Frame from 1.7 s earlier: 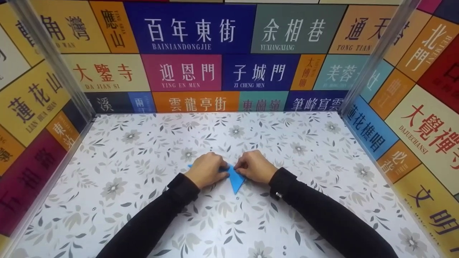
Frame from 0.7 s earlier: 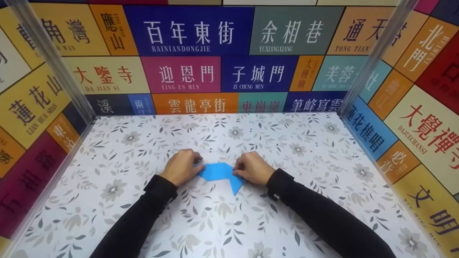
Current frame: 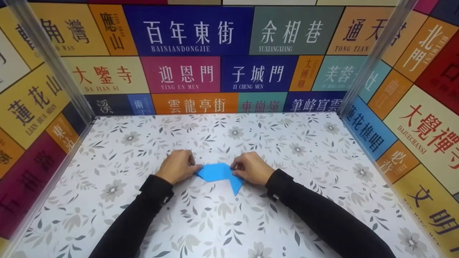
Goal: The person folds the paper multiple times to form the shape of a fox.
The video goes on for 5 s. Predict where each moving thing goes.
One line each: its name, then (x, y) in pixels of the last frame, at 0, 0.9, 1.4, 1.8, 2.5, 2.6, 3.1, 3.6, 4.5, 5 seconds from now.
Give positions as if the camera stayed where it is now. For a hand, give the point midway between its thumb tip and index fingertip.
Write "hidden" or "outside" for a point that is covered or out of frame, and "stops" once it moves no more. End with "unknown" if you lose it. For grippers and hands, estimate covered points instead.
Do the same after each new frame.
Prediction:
blue origami paper: (220, 173) (220, 173) (221, 173) (221, 173) (225, 174) (225, 174) (227, 175) stops
left hand: (203, 163) (205, 163) (208, 163) (210, 165) (218, 171) (219, 171) (223, 176) (227, 179) stops

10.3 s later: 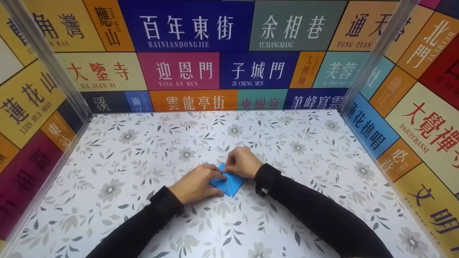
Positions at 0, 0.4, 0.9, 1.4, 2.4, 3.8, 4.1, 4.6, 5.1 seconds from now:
left hand: (229, 182) (222, 164) (224, 159) (224, 159) (218, 169) (211, 177) (214, 175) (223, 171) (222, 171)

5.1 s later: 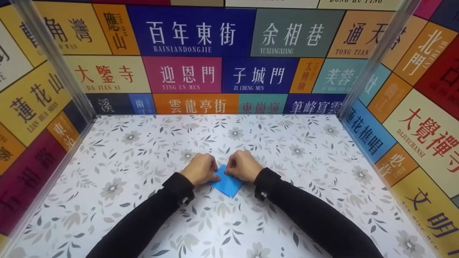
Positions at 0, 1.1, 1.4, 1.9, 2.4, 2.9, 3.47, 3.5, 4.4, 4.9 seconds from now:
blue origami paper: (227, 182) (228, 182) (228, 182) (228, 181) (227, 177) (224, 175) (217, 158) (217, 157) (226, 163) (229, 172)
left hand: (223, 172) (225, 171) (225, 171) (226, 172) (225, 167) (226, 163) (220, 148) (220, 147) (226, 161) (230, 175)
right hand: (231, 168) (238, 170) (238, 169) (240, 167) (242, 169) (241, 167) (245, 160) (246, 160) (245, 156) (242, 164)

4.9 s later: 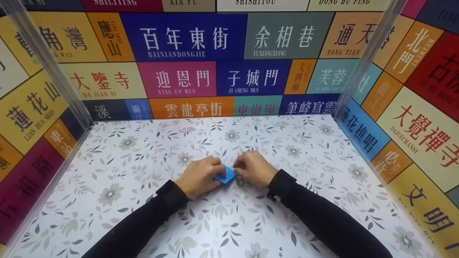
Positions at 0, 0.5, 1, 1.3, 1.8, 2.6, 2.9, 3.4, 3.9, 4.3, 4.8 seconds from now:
left hand: (227, 176) (229, 184) (225, 185) (225, 184) (226, 183) (222, 179) (215, 173) (209, 170) (210, 171) (210, 169) (206, 163)
right hand: (239, 166) (238, 171) (236, 172) (234, 175) (234, 178) (240, 171) (240, 170) (243, 168) (247, 166) (249, 163) (251, 159)

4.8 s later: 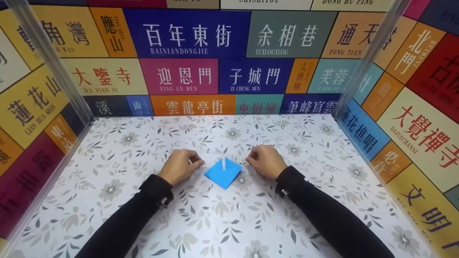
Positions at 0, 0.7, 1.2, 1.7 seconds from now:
left hand: (207, 160) (196, 161) (192, 162) (191, 160)
right hand: (252, 156) (246, 164) stops

